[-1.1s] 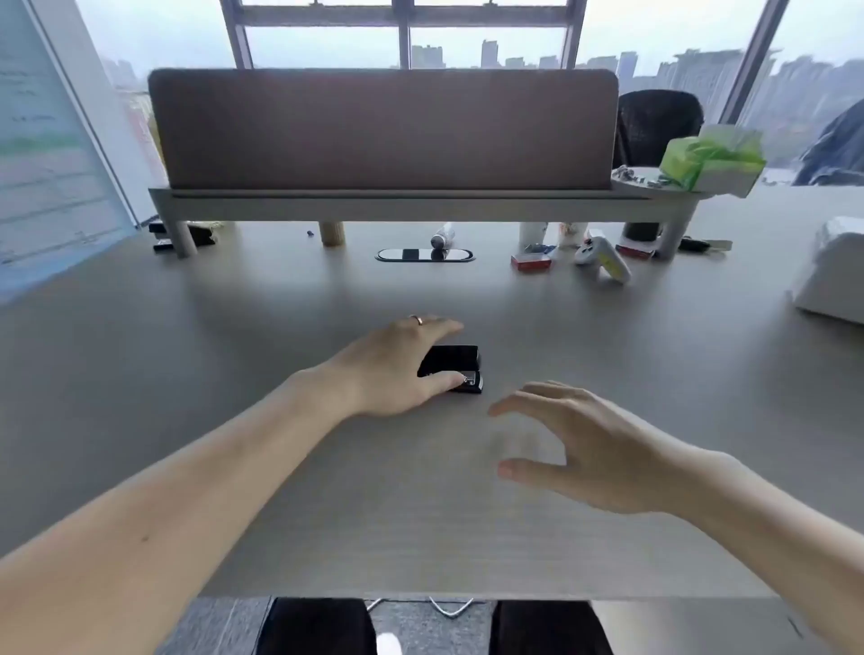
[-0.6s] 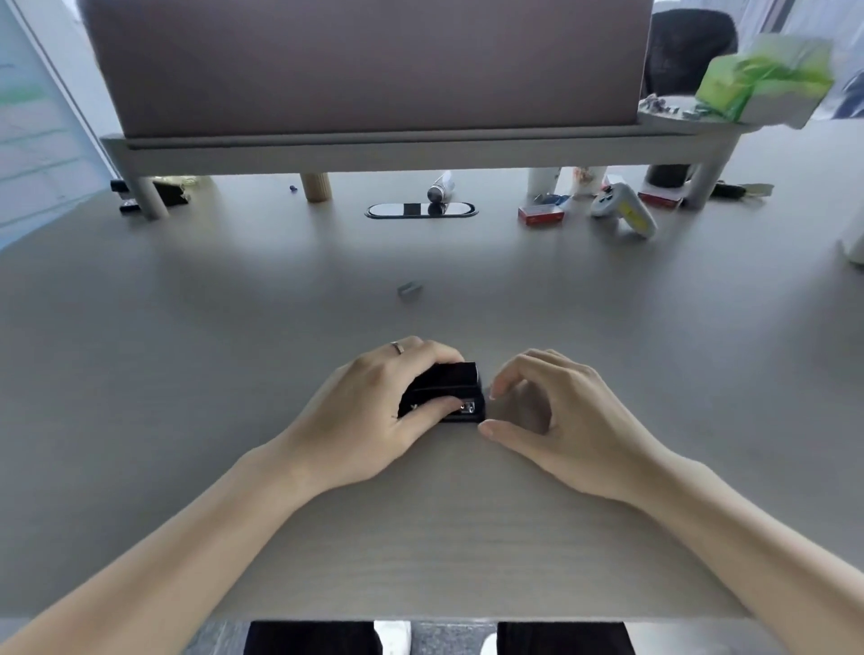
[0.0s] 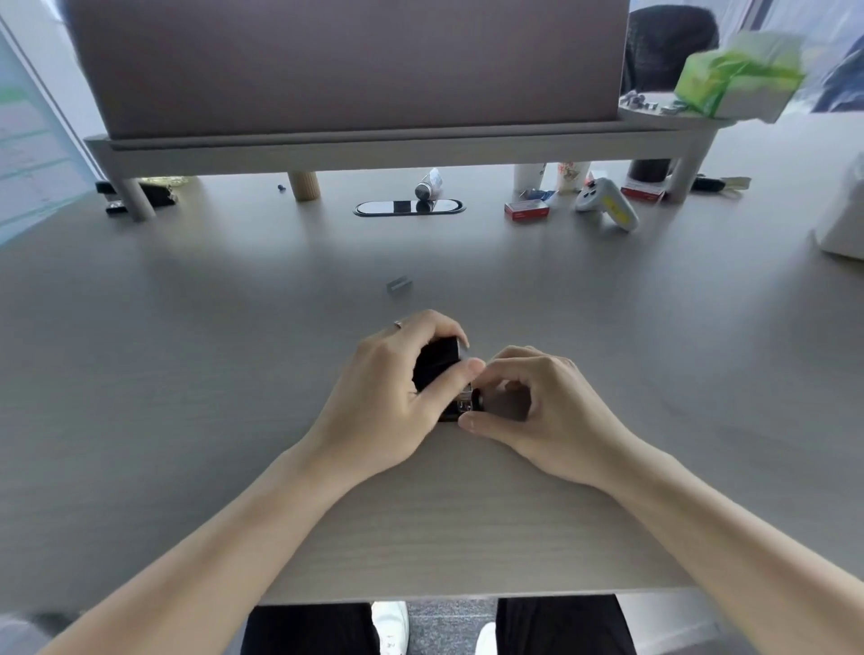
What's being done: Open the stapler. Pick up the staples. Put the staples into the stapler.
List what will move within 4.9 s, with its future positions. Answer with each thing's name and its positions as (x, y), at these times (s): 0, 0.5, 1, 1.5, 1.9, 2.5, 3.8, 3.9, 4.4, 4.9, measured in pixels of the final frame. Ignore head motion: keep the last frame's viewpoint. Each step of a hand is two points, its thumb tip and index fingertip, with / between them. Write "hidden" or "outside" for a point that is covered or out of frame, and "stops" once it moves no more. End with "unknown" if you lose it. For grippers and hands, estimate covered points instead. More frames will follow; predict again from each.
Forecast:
black stapler: (435, 381) (406, 399) (384, 399) (382, 400) (382, 401) (392, 392) (392, 392) (392, 392) (392, 392) (412, 400)
strip of staples: (400, 284) (400, 284) (400, 284) (400, 284) (400, 284) (400, 284) (426, 314) (429, 308) (430, 310) (440, 370)
left hand: (474, 361)/(461, 353) (354, 305)/(363, 310) (245, 344)/(269, 338) (347, 407)/(354, 382) (350, 410)/(356, 387) (387, 294)/(376, 279) (419, 323)/(419, 302) (421, 313)/(417, 299) (419, 319)/(411, 314) (425, 374)/(425, 367)
right hand: (462, 421)/(465, 401) (462, 419)/(467, 404) (464, 421)/(470, 406) (464, 418)/(469, 405) (465, 417)/(468, 402) (471, 331)/(478, 302) (443, 304)/(440, 317) (447, 304)/(444, 312) (440, 315)/(446, 315) (467, 403)/(467, 386)

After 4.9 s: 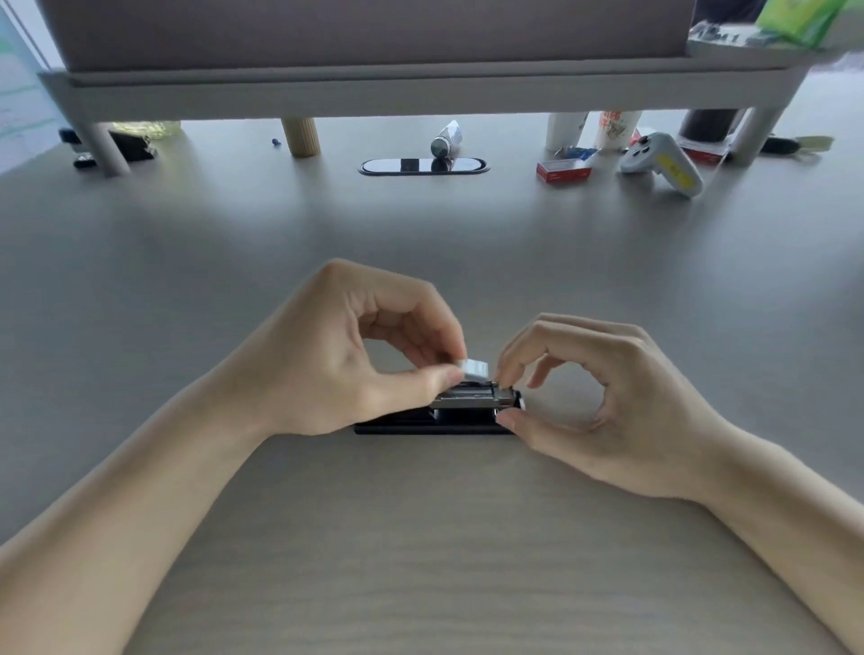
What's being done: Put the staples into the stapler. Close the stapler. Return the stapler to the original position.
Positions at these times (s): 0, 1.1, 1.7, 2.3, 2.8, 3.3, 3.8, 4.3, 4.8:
black stapler: (435, 412) (448, 416) (452, 412) (392, 406) (435, 387) (468, 400) (480, 399) (460, 399) (384, 247)
strip of staples: (471, 369) (456, 386) (471, 386) (471, 379) hidden hidden hidden hidden hidden
left hand: (451, 374)/(451, 364) (458, 395)/(441, 383) (460, 414)/(441, 396) (300, 440)/(315, 398) (459, 385)/(463, 344) (482, 309)/(416, 370) (487, 296)/(430, 380) (482, 286)/(427, 350) (386, 274)/(341, 255)
right hand: (505, 412)/(507, 391) (506, 401)/(515, 396) (506, 402)/(515, 395) (490, 404)/(482, 356) (492, 405)/(505, 322) (485, 425)/(491, 319) (490, 426)/(497, 304) (492, 430)/(501, 298) (489, 421)/(480, 303)

